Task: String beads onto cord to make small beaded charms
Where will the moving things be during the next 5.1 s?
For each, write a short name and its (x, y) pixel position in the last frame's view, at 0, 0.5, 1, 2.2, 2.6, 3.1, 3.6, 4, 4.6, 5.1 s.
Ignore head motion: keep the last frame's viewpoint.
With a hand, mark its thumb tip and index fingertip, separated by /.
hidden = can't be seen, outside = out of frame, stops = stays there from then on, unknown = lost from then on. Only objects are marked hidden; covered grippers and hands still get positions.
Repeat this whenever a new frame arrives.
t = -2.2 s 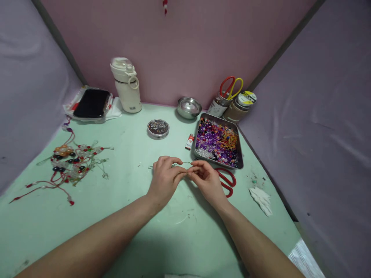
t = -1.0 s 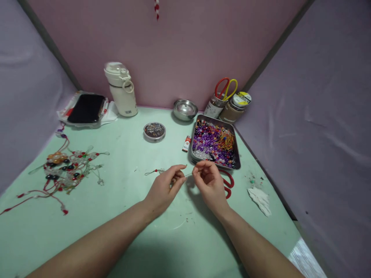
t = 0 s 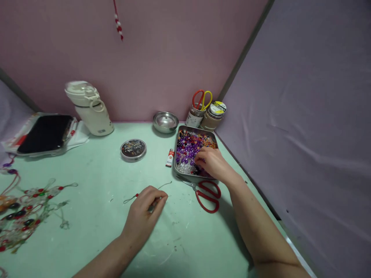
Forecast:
right hand: (198, 160)/(196, 165) (192, 165)/(193, 170) (192, 165)/(193, 169) (174, 196)/(177, 191) (173, 194)/(173, 191) (168, 196)/(170, 194) stops

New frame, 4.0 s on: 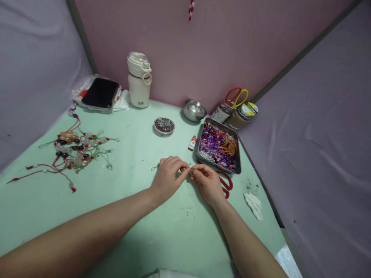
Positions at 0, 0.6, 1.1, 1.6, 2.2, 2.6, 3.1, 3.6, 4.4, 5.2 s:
thin green cord with beads: (180, 170) (181, 170) (180, 170) (182, 170) (184, 171) (184, 171) (182, 168) (183, 168) (190, 170) (190, 171)
left hand: (189, 169)/(188, 172) (189, 168)/(188, 171) (188, 169)/(188, 171) (189, 169)/(189, 172) (189, 171)/(192, 170) (189, 171)/(190, 171) (181, 172)/(185, 164) (187, 168)/(188, 170) (190, 170)/(189, 172) (190, 168)/(192, 171)
right hand: (193, 170)/(193, 169) (192, 170)/(194, 168) (192, 170)/(193, 169) (192, 171)/(192, 169) (191, 171)/(192, 171) (192, 169)/(193, 174) (208, 166)/(207, 169) (208, 167)/(208, 164) (196, 170)/(194, 168) (193, 169)/(193, 171)

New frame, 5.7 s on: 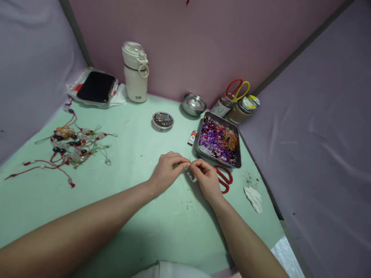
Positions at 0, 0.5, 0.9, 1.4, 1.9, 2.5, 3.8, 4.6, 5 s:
thin green cord with beads: (190, 165) (185, 169) (185, 167) (184, 166) (182, 165) (182, 166) (191, 164) stops
right hand: (191, 164)/(192, 170) (192, 165)/(192, 168) (194, 165)/(194, 168) (192, 168)/(192, 168) (191, 166)/(191, 167) (193, 167)/(192, 169) (193, 165)/(194, 166) (195, 163)/(200, 159) (191, 167)/(195, 162)

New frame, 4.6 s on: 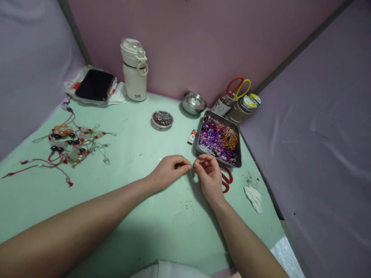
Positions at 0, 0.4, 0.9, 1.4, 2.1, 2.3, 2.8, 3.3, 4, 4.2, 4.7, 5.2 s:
left hand: (191, 167)/(191, 171) (189, 163)/(190, 165) (189, 163)/(190, 165) (189, 164)/(190, 167) (188, 165)/(192, 168) (188, 166)/(193, 170) (189, 165)/(192, 166) (188, 164)/(189, 167) (187, 160)/(188, 161) (188, 160)/(188, 161) (190, 168)/(189, 160) (190, 170)/(189, 160)
right hand: (195, 163)/(200, 158) (191, 166)/(194, 161) (191, 166)/(195, 161) (191, 166)/(194, 162) (191, 166)/(195, 167) (192, 166)/(195, 167) (191, 165)/(194, 166) (190, 166)/(193, 167) (193, 165)/(196, 168) (194, 165)/(196, 168) (193, 166)/(196, 168) (191, 169)/(193, 169)

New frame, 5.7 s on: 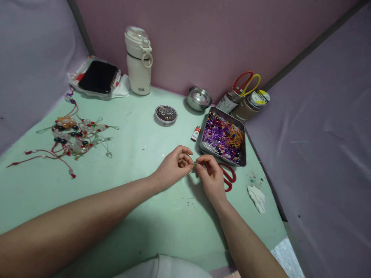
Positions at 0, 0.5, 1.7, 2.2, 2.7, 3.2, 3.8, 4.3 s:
right hand: (197, 165)/(198, 162) (193, 166)/(194, 171) (195, 166)/(194, 171) (196, 165)/(195, 169) (197, 165)/(196, 170) (196, 166)/(196, 170) (197, 164)/(193, 164) (195, 165)/(193, 165)

